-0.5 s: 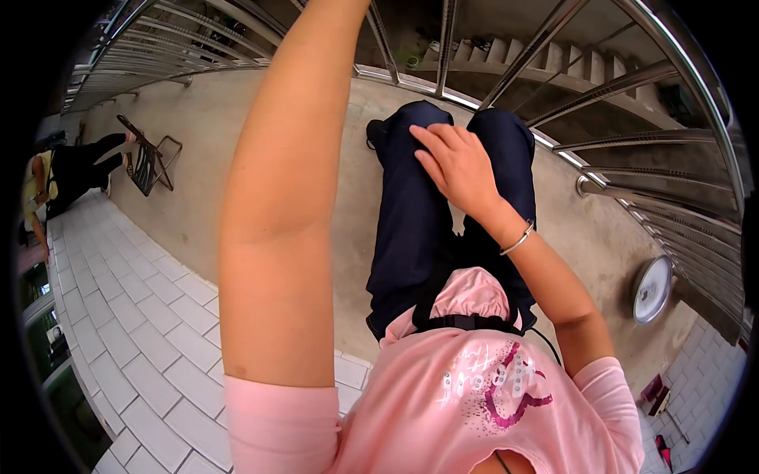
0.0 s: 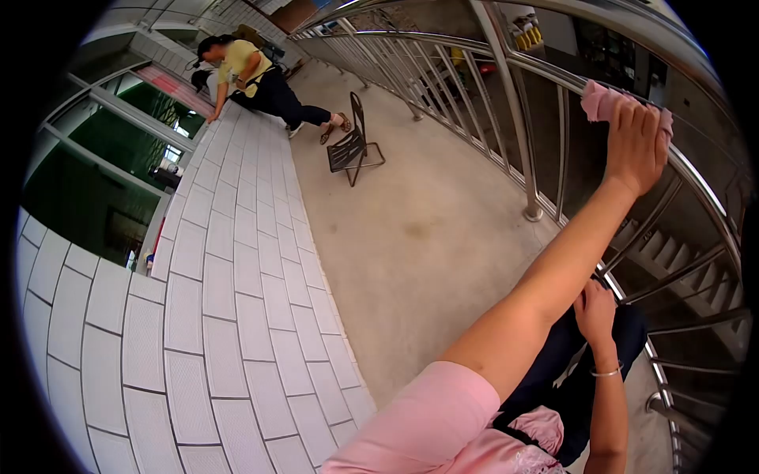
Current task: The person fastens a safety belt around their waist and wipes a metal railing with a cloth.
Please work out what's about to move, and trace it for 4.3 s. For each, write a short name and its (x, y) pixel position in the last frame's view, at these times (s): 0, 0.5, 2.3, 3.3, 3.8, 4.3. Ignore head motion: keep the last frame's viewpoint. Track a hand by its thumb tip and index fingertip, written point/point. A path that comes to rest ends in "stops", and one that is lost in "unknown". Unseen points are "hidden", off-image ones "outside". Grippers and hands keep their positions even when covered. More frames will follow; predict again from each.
pink cloth: (619, 107) (619, 104) (664, 140) hidden hidden (666, 140)
left hand: (662, 134)/(653, 110) (661, 132)/(653, 109) (707, 181)/(701, 155) unknown
right hand: (582, 288)/(583, 289) (625, 315)/(624, 321) (619, 324)/(621, 327) stops

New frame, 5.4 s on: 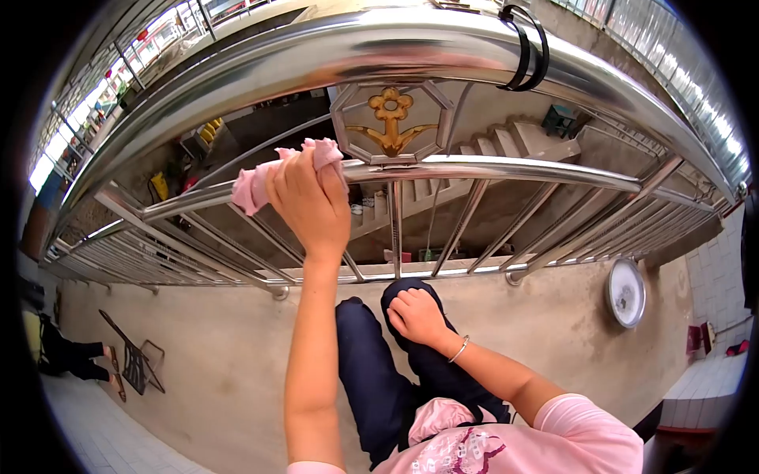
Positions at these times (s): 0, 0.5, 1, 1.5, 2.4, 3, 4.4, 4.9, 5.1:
pink cloth: (282, 173) (439, 265) (452, 298) (466, 174) (625, 184) (498, 168) hidden (467, 138) (465, 160)
left hand: (330, 162)/(316, 143) (409, 247)/(413, 236) (457, 305)/(458, 288) (375, 295)/(369, 283) (372, 311)/(371, 307) (382, 308)/(380, 305) (301, 392)/(300, 389) (321, 401)/(322, 398) (312, 404)/(315, 399)
right hand: (392, 309)/(397, 307) (390, 296)/(393, 294) (471, 304)/(443, 289) (470, 192)/(488, 147) (621, 190)/(629, 168) (509, 178)/(509, 148) (471, 132)/(476, 113) (451, 147)/(451, 111) (456, 148)/(468, 134)

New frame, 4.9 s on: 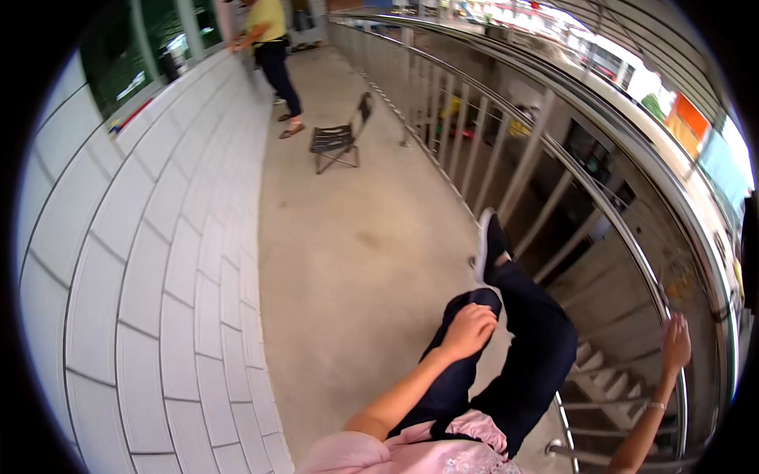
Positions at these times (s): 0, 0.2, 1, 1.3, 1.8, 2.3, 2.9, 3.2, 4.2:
pink cloth: (672, 325) (668, 327) (674, 338) (666, 324) (665, 313) (682, 385) (672, 269) (654, 282) (640, 285)
left hand: (493, 323)/(493, 323) (502, 315)/(504, 316) (595, 276)/(597, 278) (640, 262)/(648, 257) (646, 257)/(644, 256) (641, 261)/(648, 249) (632, 266)/(647, 250) stops
right hand: (666, 320)/(680, 307) (674, 317)/(678, 320) (669, 332)/(680, 331) (658, 323)/(673, 314) (653, 312)/(667, 306) (674, 385)/(690, 375) (680, 276)/(682, 249) (658, 288)/(662, 259) (638, 295)/(641, 274)

